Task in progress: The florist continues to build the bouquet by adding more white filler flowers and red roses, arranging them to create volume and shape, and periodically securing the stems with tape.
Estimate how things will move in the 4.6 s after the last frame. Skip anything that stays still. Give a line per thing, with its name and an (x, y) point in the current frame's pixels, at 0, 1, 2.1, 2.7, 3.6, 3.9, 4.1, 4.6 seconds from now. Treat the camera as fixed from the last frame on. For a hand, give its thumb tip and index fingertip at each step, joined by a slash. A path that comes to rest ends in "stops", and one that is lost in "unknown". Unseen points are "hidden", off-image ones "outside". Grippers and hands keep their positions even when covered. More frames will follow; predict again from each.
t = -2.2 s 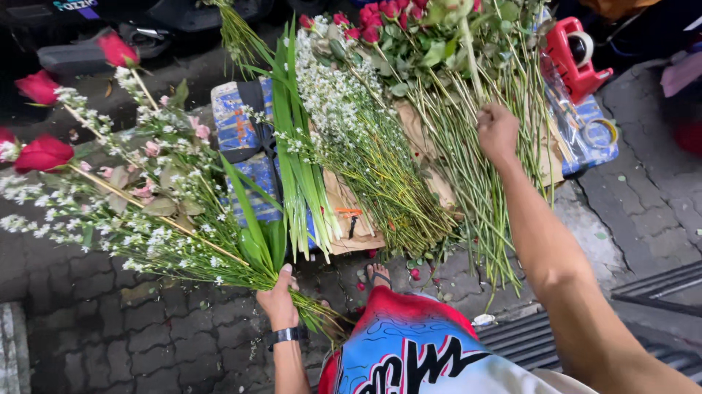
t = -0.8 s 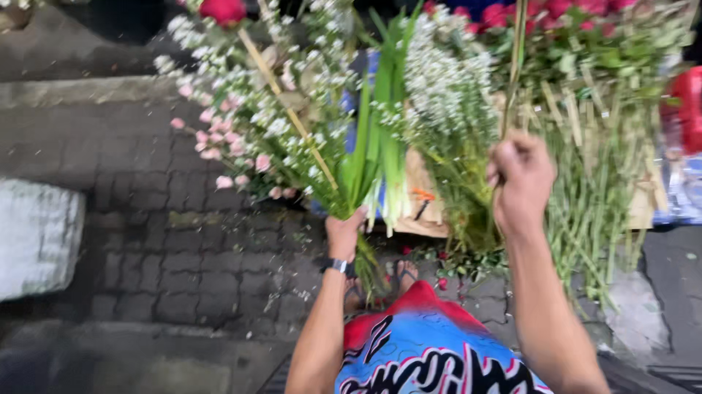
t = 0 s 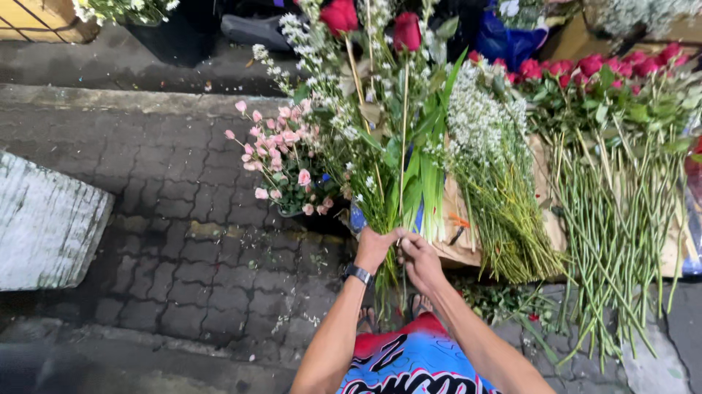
bouquet of red roses and white filler flowers: (373, 148) (402, 154) (399, 161) (396, 133) (400, 124) (401, 123) (386, 129) (380, 125)
long-stemmed red rose: (404, 126) (444, 111) (427, 125) (408, 104) (425, 93) (427, 92) (410, 93) (399, 92)
left hand: (400, 236)/(389, 234) (416, 247)/(405, 239) (415, 238)/(407, 238) (418, 218)/(412, 229) (417, 216)/(413, 223) (420, 213)/(416, 219) (420, 211)/(414, 217) (416, 210)/(414, 212)
right hand: (402, 240)/(401, 237) (412, 256)/(407, 257) (404, 265)/(402, 263) (414, 263)/(411, 259) (407, 260)/(406, 256) (412, 258)/(409, 256) (414, 268)/(414, 262) (419, 260)/(416, 256)

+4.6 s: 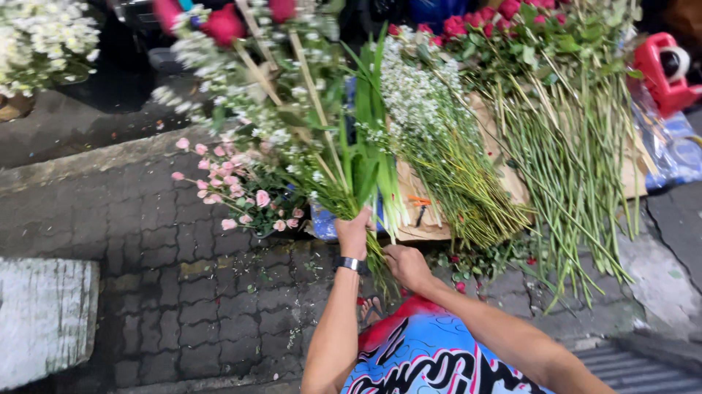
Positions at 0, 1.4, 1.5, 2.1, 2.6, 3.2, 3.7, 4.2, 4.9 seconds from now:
bouquet of red roses and white filler flowers: (307, 137) (248, 213) (244, 218) (248, 204) (251, 192) (258, 188) (253, 182) (273, 150) (227, 203)
small yellow tape roll: hidden (359, 251) (358, 254) (366, 249) (354, 241) (363, 250) (356, 244) (347, 243) (330, 247)
long-stemmed red rose: (314, 98) (248, 195) (243, 201) (254, 185) (250, 178) (259, 168) (255, 159) (279, 115) (228, 188)
long-stemmed red rose: hidden hidden hidden (496, 106) (578, 67) (475, 94) (475, 94) hidden hidden
long-stemmed red rose: hidden hidden hidden hidden hidden hidden (637, 68) (483, 93) hidden
left hand: (368, 211)/(367, 213) (359, 256)/(366, 271) (356, 258)/(361, 272) (360, 250)/(365, 265) (359, 243)/(356, 237) (360, 240)/(363, 255) (353, 234)/(354, 246) (348, 230)/(342, 233) (325, 253)/(325, 267)
right hand: (385, 258)/(382, 254) (559, 121)/(561, 123) (579, 131)/(575, 126) (515, 137)/(519, 134) (598, 110)/(585, 104) (553, 147)/(579, 142) (649, 96)/(635, 92) (474, 139)/(468, 129) (602, 98)/(596, 85)

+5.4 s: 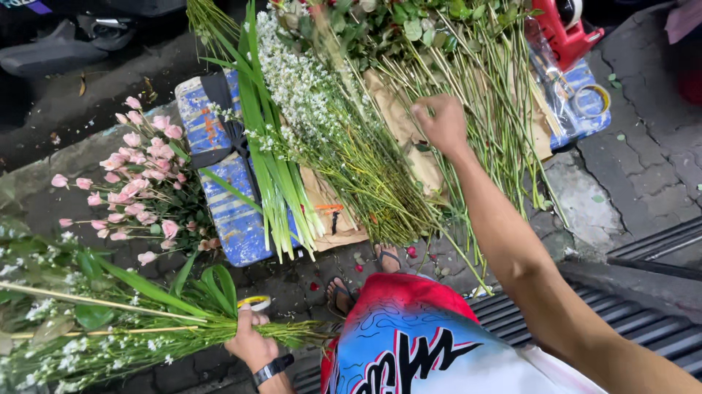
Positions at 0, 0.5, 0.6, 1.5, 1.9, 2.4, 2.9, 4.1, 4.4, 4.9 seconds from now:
bouquet of red roses and white filler flowers: (104, 317) (113, 311) (118, 314) (128, 274) (125, 291) (144, 294) (134, 297) (153, 182) (112, 208) (129, 240)
small yellow tape roll: (253, 303) (261, 301) (264, 293) (271, 286) (268, 289) (276, 294) (277, 298) (251, 283) (246, 279) (265, 280)
long-stemmed red rose: (99, 302) (107, 297) (112, 291) (115, 250) (111, 271) (134, 275) (121, 276) (163, 149) (116, 176) (128, 214)
long-stemmed red rose: hidden hidden hidden (472, 39) (367, 81) hidden hidden hidden hidden hidden
long-stemmed red rose: hidden hidden hidden hidden hidden hidden hidden (282, 107) (378, 81) (364, 107)
left hand: (247, 307)/(251, 321) (257, 304)/(262, 317) (262, 300)/(266, 311) (268, 289)/(276, 305) (265, 295)/(270, 309) (270, 292)/(275, 308) (271, 299)/(277, 311) (261, 256)/(255, 252) (248, 276)/(244, 279) (260, 276)/(266, 295)
right hand: (413, 106)/(412, 104) (461, 100)/(454, 93) (451, 105)/(451, 109) outside/(491, 8) (413, 118)/(418, 107) (430, 121)/(425, 125) (485, 95)/(487, 89) (284, 214)/(281, 201) (404, 151)/(405, 138) (504, 84)/(509, 73)

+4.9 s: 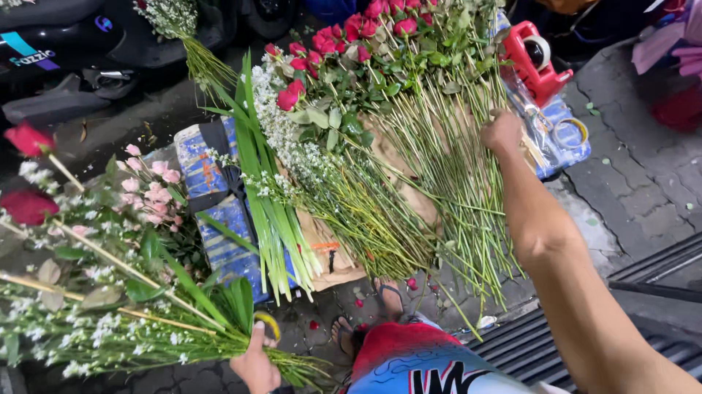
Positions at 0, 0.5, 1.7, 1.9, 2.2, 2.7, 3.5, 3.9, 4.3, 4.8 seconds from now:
bouquet of red roses and white filler flowers: (126, 295) (141, 252) (124, 291) (124, 302) (146, 289) (155, 279) (194, 249) (179, 270) (156, 276) (146, 289)
small yellow tape roll: (264, 327) hidden (238, 369) (241, 380) (256, 368) hidden hidden hidden hidden hidden
long-stemmed red rose: (126, 268) (154, 217) (109, 276) (103, 284) (147, 261) (157, 249) (198, 220) (174, 245) (150, 251) (132, 275)
long-stemmed red rose: (488, 82) (481, 41) (217, 230) (253, 232) (204, 260) (216, 215) (223, 216) (251, 224) (256, 234) (202, 234)
left hand: (259, 324)/(265, 344) (277, 298)/(274, 313) (237, 361)/(239, 367) (238, 376)/(237, 372) (247, 361)/(241, 349) (258, 352)/(247, 334) (275, 331)/(276, 334) (276, 339)/(272, 328) (267, 340)/(258, 327) (260, 359)/(253, 337)
right hand: (487, 122)/(490, 111) (495, 93)/(486, 84) (253, 333)/(247, 324) (260, 331)/(251, 325) (232, 362)/(226, 357) (263, 333)/(258, 325) (258, 330)/(258, 318) (264, 329)/(265, 320) (260, 332)/(261, 326) (249, 337)/(239, 323)

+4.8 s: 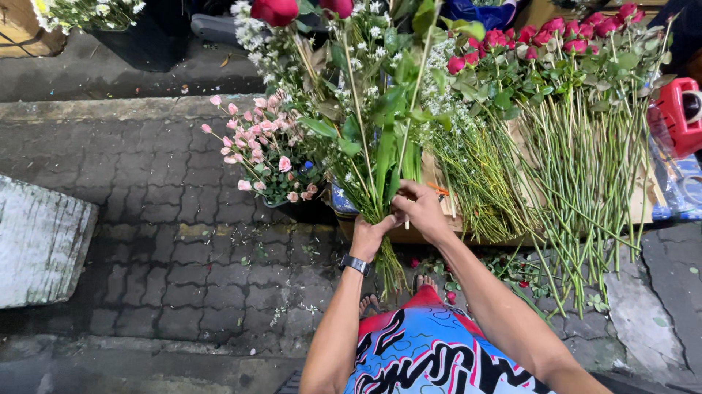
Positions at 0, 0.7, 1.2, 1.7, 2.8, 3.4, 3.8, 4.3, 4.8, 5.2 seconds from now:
bouquet of red roses and white filler flowers: (356, 120) (370, 127) (385, 130) (396, 131) (374, 124) (358, 134) (373, 134) (373, 113) (379, 107) (381, 93)
long-stemmed red rose: (356, 104) (382, 105) (405, 108) (408, 109) hidden (376, 107) (396, 107) (392, 92) (387, 74) (382, 58)
long-stemmed red rose: (415, 98) (438, 99) (446, 109) (449, 108) (421, 101) (397, 103) (417, 102) (401, 89) (391, 88) (402, 70)
left hand: (406, 213)/(400, 201) (397, 217)/(391, 219) (393, 220)/(388, 223) (406, 219)/(403, 223) (408, 214)/(406, 218) (388, 220)/(386, 225) (397, 222)/(395, 224) (406, 193)/(404, 201) (420, 172)/(417, 190) (415, 172)/(412, 190)
right hand: (394, 201)/(392, 186) (396, 206)/(395, 206) (396, 205)/(394, 203) (410, 202)/(407, 204) (399, 176)/(402, 181) (370, 183)/(373, 191) (382, 179)/(386, 186) (411, 230)/(408, 225) (426, 227)/(424, 221) (417, 228)/(413, 227)

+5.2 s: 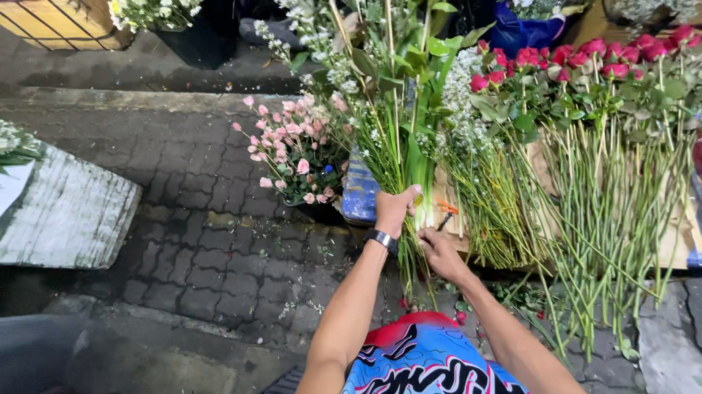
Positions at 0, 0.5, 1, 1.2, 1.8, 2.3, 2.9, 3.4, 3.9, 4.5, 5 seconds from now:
bouquet of red roses and white filler flowers: (389, 109) (367, 98) (380, 102) (392, 105) (349, 53) (365, 132) (369, 92) (344, 114) (368, 120) (371, 121) (371, 127)
small yellow tape roll: hidden hidden hidden hidden hidden hidden (377, 191) (378, 194) (387, 208) (394, 220) (395, 215)
long-stemmed red rose: (393, 77) (378, 64) (391, 68) (417, 76) hidden hidden (400, 63) (353, 82) (377, 87) (382, 90) (384, 96)
long-stemmed red rose: (417, 88) (410, 72) (421, 70) (446, 78) hidden hidden (426, 70) (385, 79) (408, 83) (414, 91) (413, 98)
left hand: (417, 189)/(412, 206) (393, 184)/(387, 200) (394, 190)/(391, 202) (395, 204)/(392, 213) (341, 155)/(336, 147) (313, 115)/(317, 101) (364, 183)/(354, 185) (381, 195)/(380, 200) (390, 209)/(388, 209) (395, 210)/(393, 218) (397, 213)/(394, 223)
right hand: (419, 244)/(415, 242) (392, 236)/(386, 232) (393, 244)/(392, 241) (392, 226)/(398, 213) (355, 170)/(362, 163) (340, 107)/(347, 110) (364, 212)/(364, 209) (379, 178)/(376, 175) (388, 194)/(385, 198) (387, 193)/(388, 195) (391, 192)/(394, 190)

